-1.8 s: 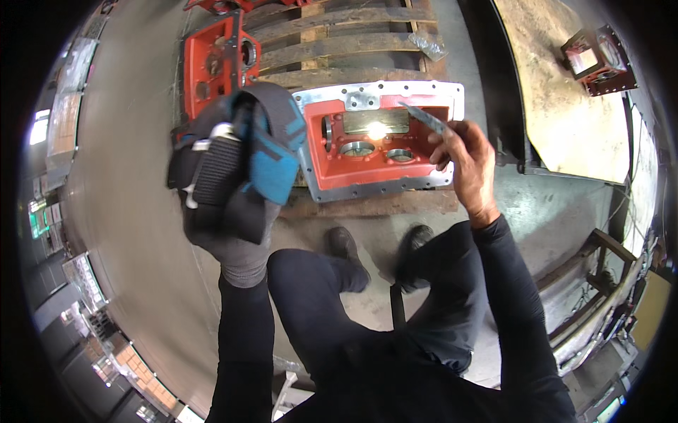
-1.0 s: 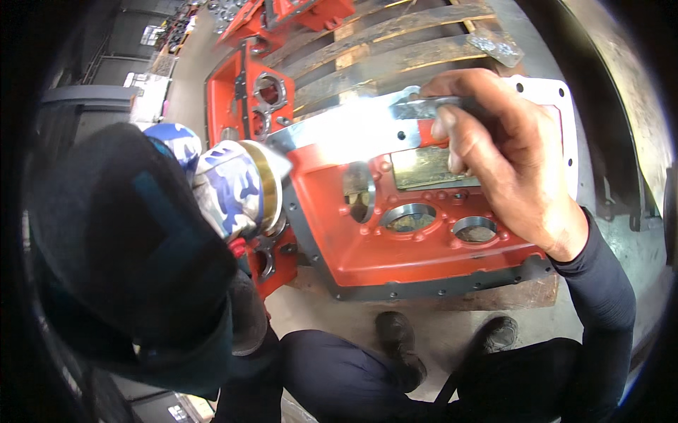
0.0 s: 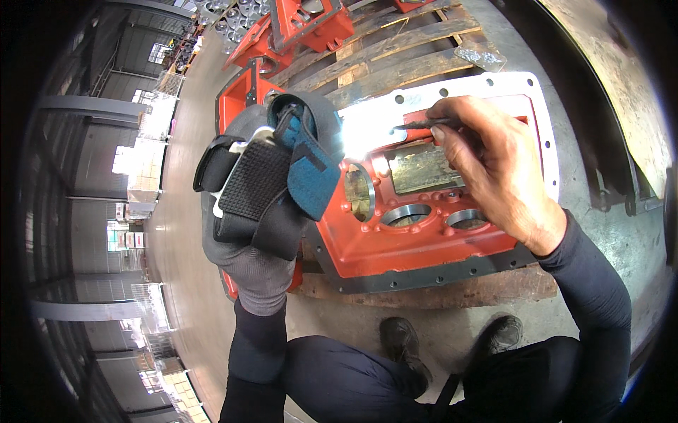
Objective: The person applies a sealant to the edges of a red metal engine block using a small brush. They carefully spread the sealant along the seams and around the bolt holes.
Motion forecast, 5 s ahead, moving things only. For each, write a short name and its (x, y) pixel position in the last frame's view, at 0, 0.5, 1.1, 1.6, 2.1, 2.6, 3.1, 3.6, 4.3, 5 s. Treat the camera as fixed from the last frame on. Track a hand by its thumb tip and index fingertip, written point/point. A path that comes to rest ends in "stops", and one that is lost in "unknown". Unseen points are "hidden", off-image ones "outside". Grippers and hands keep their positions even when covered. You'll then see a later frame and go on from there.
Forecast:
blue camouflage headlamp bunched with straps and a rag: (270, 174) (282, 185) (296, 193) (314, 191) (305, 176) (355, 212) (363, 222) (363, 225) (363, 229) (360, 234)
flat metal sealant applicator blade: (432, 124) (430, 138) (429, 137) (449, 123) (445, 124) (434, 132) (425, 123) hidden hidden hidden
left hand: (226, 205)/(225, 159) (291, 212)/(228, 172) (297, 200)/(260, 141) (274, 168)/(285, 124) (274, 169)/(266, 120) (338, 225)/(304, 143) (378, 231)/(367, 220) (372, 229)/(365, 227) (369, 237)/(353, 221) (372, 245)/(356, 237)
right hand: (443, 133)/(438, 114) (448, 152)/(448, 133) (443, 151)/(435, 131) (455, 137)/(451, 117) (454, 144)/(451, 121) (446, 150)/(444, 129) (441, 141)/(440, 123) (434, 140)/(428, 121) (423, 147)/(411, 124) (432, 143)/(426, 130)

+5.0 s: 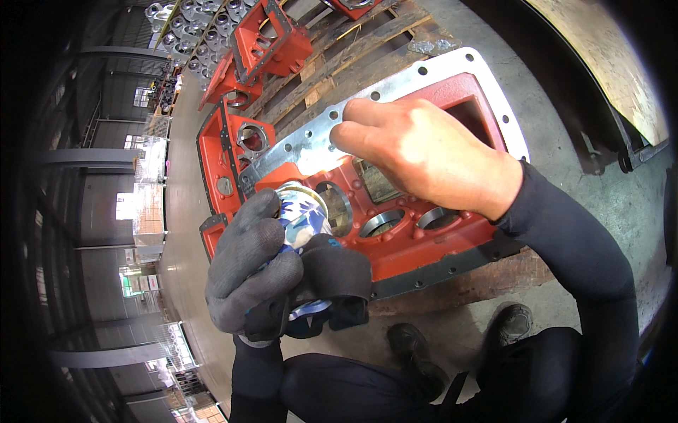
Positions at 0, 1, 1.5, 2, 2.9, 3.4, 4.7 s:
blue camouflage headlamp bunched with straps and a rag: (307, 254) (313, 260) (301, 248) (287, 250) (288, 249) (287, 258) (348, 264)
flat metal sealant applicator blade: hidden (355, 137) (514, 35) (455, 46) (447, 49) (446, 41) (367, 147)
left hand: (325, 262)/(300, 258) (314, 268)/(290, 256) (314, 251)/(284, 247) (238, 259)/(225, 239) (238, 252)/(231, 237) (240, 280)/(229, 245) (355, 286)/(354, 283)
right hand: (370, 151)/(357, 140) (379, 146)/(363, 132) (523, 36)/(519, 32) (459, 43)/(457, 43) (452, 44)/(451, 45) (453, 39)/(450, 39) (376, 163)/(373, 142)

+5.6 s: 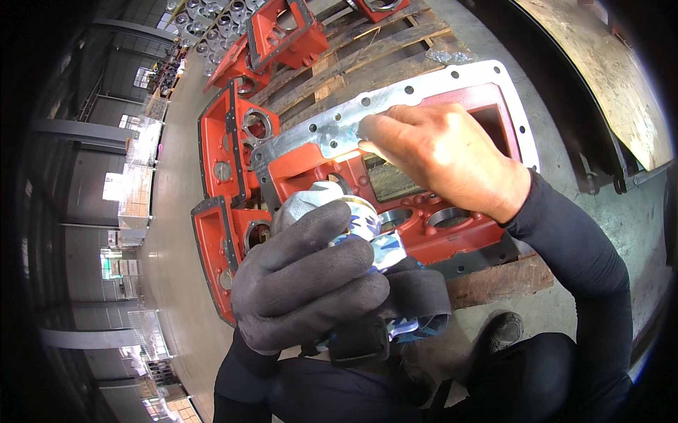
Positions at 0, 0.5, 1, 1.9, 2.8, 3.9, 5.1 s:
blue camouflage headlamp bunched with straps and a rag: (371, 259) (368, 265) (367, 266) (374, 271) (386, 246) (374, 262) (371, 244)
flat metal sealant applicator blade: (363, 142) (361, 149) (388, 129) (365, 147) (393, 126) (375, 121) (413, 113)
left hand: (372, 289)/(378, 279) (363, 289)/(372, 285) (368, 290)/(374, 285) (367, 296)/(373, 286) (375, 278)/(391, 254) (362, 295)/(368, 267) (363, 277)/(359, 236)
right hand: (395, 153)/(389, 139) (388, 158)/(376, 137) (409, 145)/(397, 120) (391, 154)/(374, 134) (403, 139)/(404, 127) (361, 135)/(376, 117) (412, 123)/(404, 97)

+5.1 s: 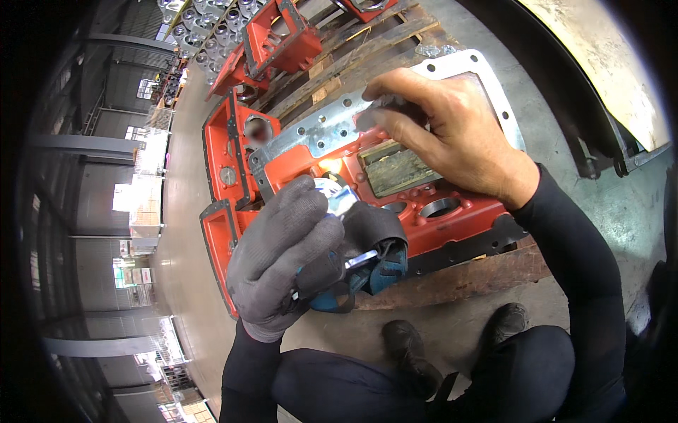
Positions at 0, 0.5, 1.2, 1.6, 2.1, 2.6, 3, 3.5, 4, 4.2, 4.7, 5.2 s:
flat metal sealant applicator blade: (386, 109) (358, 119) (334, 128) (359, 113) (368, 111) (379, 108) (387, 106) (398, 104) (406, 129) (412, 126) (402, 136) (381, 132)
left hand: (346, 264)/(336, 225) (352, 264)/(342, 226) (343, 268)/(331, 230) (347, 269)/(336, 231) (349, 268)/(341, 231) (344, 271)/(336, 230) (337, 269)/(323, 229) (337, 273)/(325, 227) (341, 252)/(335, 220) (345, 246)/(343, 224) (351, 235)/(346, 224) (360, 249)/(350, 248)
right hand: (385, 118)/(376, 95) (352, 128)/(361, 113) (366, 131)/(338, 121) (377, 126)/(357, 104) (356, 134)/(350, 121) (346, 139)/(341, 124) (393, 100)/(388, 90) (413, 87)/(403, 88) (425, 115)/(417, 110) (428, 135)/(419, 114) (426, 149)/(415, 121) (414, 147)/(393, 124)

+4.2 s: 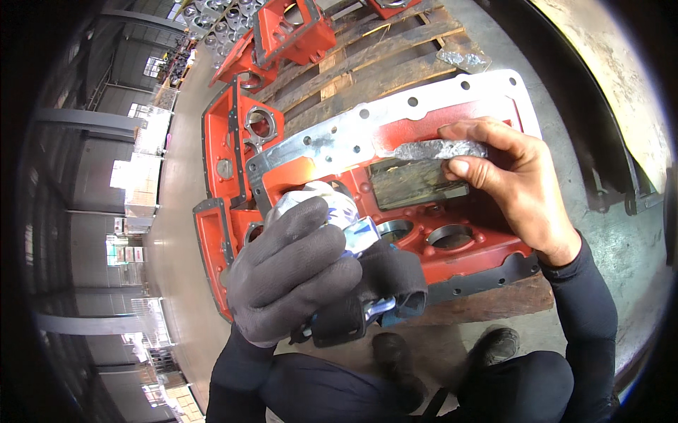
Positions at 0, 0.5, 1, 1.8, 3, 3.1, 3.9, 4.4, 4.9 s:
blue camouflage headlamp bunched with straps and a rag: (358, 259) (354, 259) (352, 272) (349, 274) (354, 279) (352, 281) (369, 274) (389, 267) (378, 273)
flat metal sealant applicator blade: (436, 150) (425, 162) (402, 156) hidden hidden hidden (423, 160) (421, 144) (378, 151)
left hand: (348, 281)/(350, 266) (356, 270)/(354, 269) (364, 285)/(355, 293) (355, 292)/(336, 292) (359, 300)/(346, 300) (357, 300)/(345, 300) (367, 292)/(373, 288) (389, 293)/(399, 306) (381, 305)/(386, 310)
right hand: (454, 164)/(446, 137) (449, 180)/(442, 147) (437, 176)/(418, 149) (393, 164)/(374, 142) (398, 175)/(375, 148) (397, 174)/(374, 145) (437, 169)/(427, 151) (421, 155)/(412, 133) (400, 150)/(371, 136)

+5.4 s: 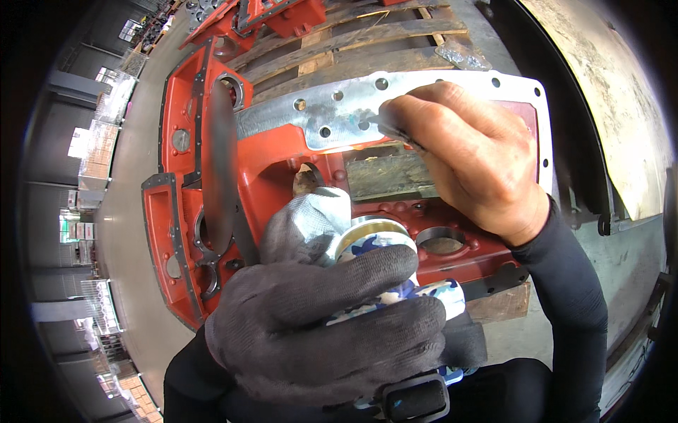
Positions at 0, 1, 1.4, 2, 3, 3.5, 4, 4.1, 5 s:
blue camouflage headlamp bunched with straps and a rag: (392, 291) (393, 294) (388, 292) (391, 297) (387, 292) (396, 277) (386, 280) (382, 273) (337, 266)
flat metal sealant applicator blade: (397, 133) (382, 132) (432, 114) (390, 140) (558, 101) (552, 107) (502, 64) (500, 68) (465, 61)
left hand: (377, 315)/(394, 314) (366, 311)/(408, 322) (367, 320)/(393, 339) (369, 322)/(387, 334) (359, 294)/(384, 329) (380, 285)/(406, 295) (381, 319)/(420, 342) (367, 319)/(390, 342) (319, 330)/(328, 303)
right hand: (423, 131)/(397, 111) (414, 143)/(393, 123) (442, 134)/(442, 103) (413, 150)/(397, 128) (561, 126)/(553, 94) (565, 130)/(556, 98) (511, 68)/(505, 61) (507, 69)/(503, 64) (471, 59)/(469, 59)

